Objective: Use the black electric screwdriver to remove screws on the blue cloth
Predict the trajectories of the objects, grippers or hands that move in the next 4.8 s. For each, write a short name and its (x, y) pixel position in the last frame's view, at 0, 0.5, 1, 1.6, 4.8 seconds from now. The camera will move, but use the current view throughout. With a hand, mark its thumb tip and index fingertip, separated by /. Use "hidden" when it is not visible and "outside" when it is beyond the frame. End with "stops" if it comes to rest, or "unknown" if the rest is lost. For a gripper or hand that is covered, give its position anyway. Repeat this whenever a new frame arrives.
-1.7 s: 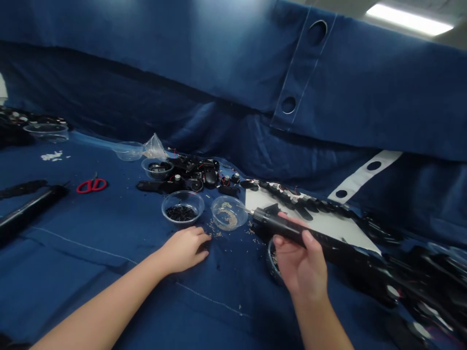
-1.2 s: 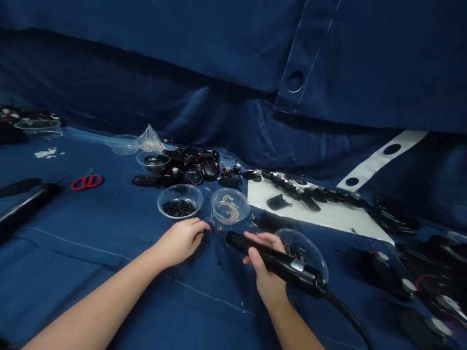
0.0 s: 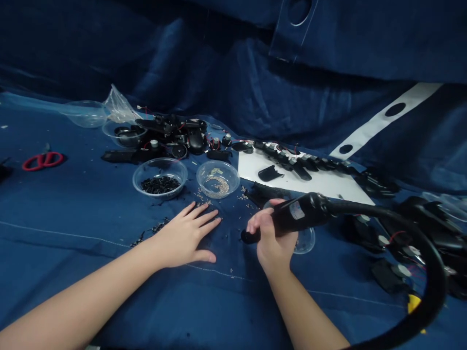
black corded electric screwdriver: (286, 218) (285, 214) (284, 214) (283, 213) (273, 220)
right hand: (264, 211)/(271, 204) (264, 206)/(271, 204) (259, 207)/(268, 205) (255, 209)/(265, 205) (257, 215)/(258, 201)

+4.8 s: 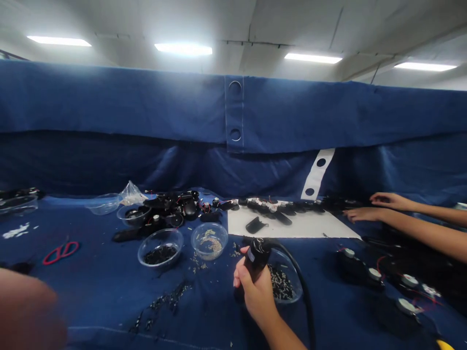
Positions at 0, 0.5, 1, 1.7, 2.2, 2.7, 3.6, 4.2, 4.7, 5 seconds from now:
black corded electric screwdriver: (252, 266) (250, 266) (244, 267) (231, 259) (245, 257) stops
right hand: (237, 263)/(241, 253) (239, 259)/(241, 249) (236, 233)/(243, 225) (217, 240)/(229, 234) (235, 234)/(242, 231) (236, 235)/(243, 235) (230, 236)/(239, 239) (229, 238)/(237, 240) stops

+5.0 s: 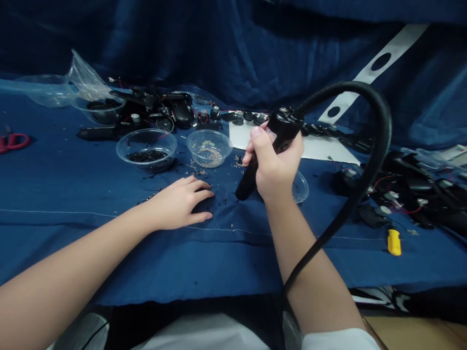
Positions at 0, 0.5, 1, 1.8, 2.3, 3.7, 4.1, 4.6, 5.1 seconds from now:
black corded electric screwdriver: (267, 152) (289, 155) (282, 155) (290, 156) (291, 159) (272, 152) (272, 154) (267, 152) (268, 152)
left hand: (212, 216)/(214, 196) (220, 222)/(225, 200) (225, 245)/(237, 213) (235, 243)/(243, 214) (231, 244)/(242, 213) unknown
right hand: (252, 128)/(258, 133) (285, 128)/(285, 130) (276, 129)/(278, 133) (285, 128)/(283, 135) (286, 129)/(286, 130) (257, 123)/(257, 141) (262, 123)/(257, 140) (253, 123)/(250, 142) (254, 124)/(252, 143)

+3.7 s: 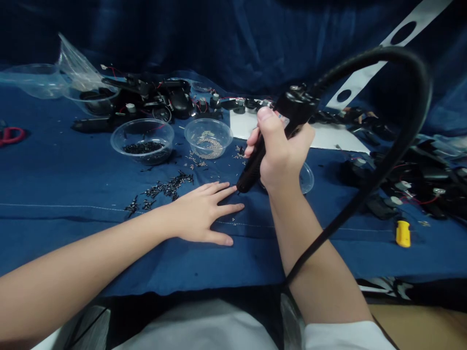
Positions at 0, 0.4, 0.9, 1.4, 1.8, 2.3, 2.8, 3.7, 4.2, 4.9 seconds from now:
right hand: (257, 105)/(257, 127) (262, 105)/(258, 126) (252, 105)/(250, 128) (253, 106)/(252, 129) (271, 113)/(266, 131) (269, 115)/(268, 124) (252, 129)/(259, 126) (248, 128)/(246, 145) (244, 130)/(243, 140) (243, 128)/(243, 145)

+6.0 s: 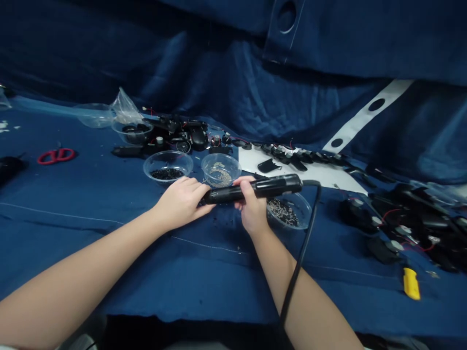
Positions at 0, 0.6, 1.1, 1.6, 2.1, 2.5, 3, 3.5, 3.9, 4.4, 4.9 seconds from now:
black corded electric screwdriver: (250, 191) (242, 198) (245, 196) (248, 210) (247, 214) (247, 213) (248, 209) (247, 199) (250, 197) (245, 194) (246, 202)
left hand: (215, 203)/(209, 196) (207, 215)/(205, 212) (209, 204)/(198, 200) (209, 216)/(208, 206) (208, 215)/(204, 211) (207, 208)/(205, 206) (205, 203)/(203, 203) (203, 198)/(202, 199) (202, 194)/(201, 196) (201, 189)/(200, 194) (208, 215)/(206, 211)
right hand: (244, 180)/(236, 183) (222, 198)/(216, 196) (223, 191)/(217, 191) (217, 207)/(212, 201) (213, 211)/(210, 203) (212, 209)/(210, 200) (215, 202)/(211, 196) (223, 193)/(216, 190) (227, 188)/(219, 189) (228, 182)/(224, 189) (224, 198)/(217, 197)

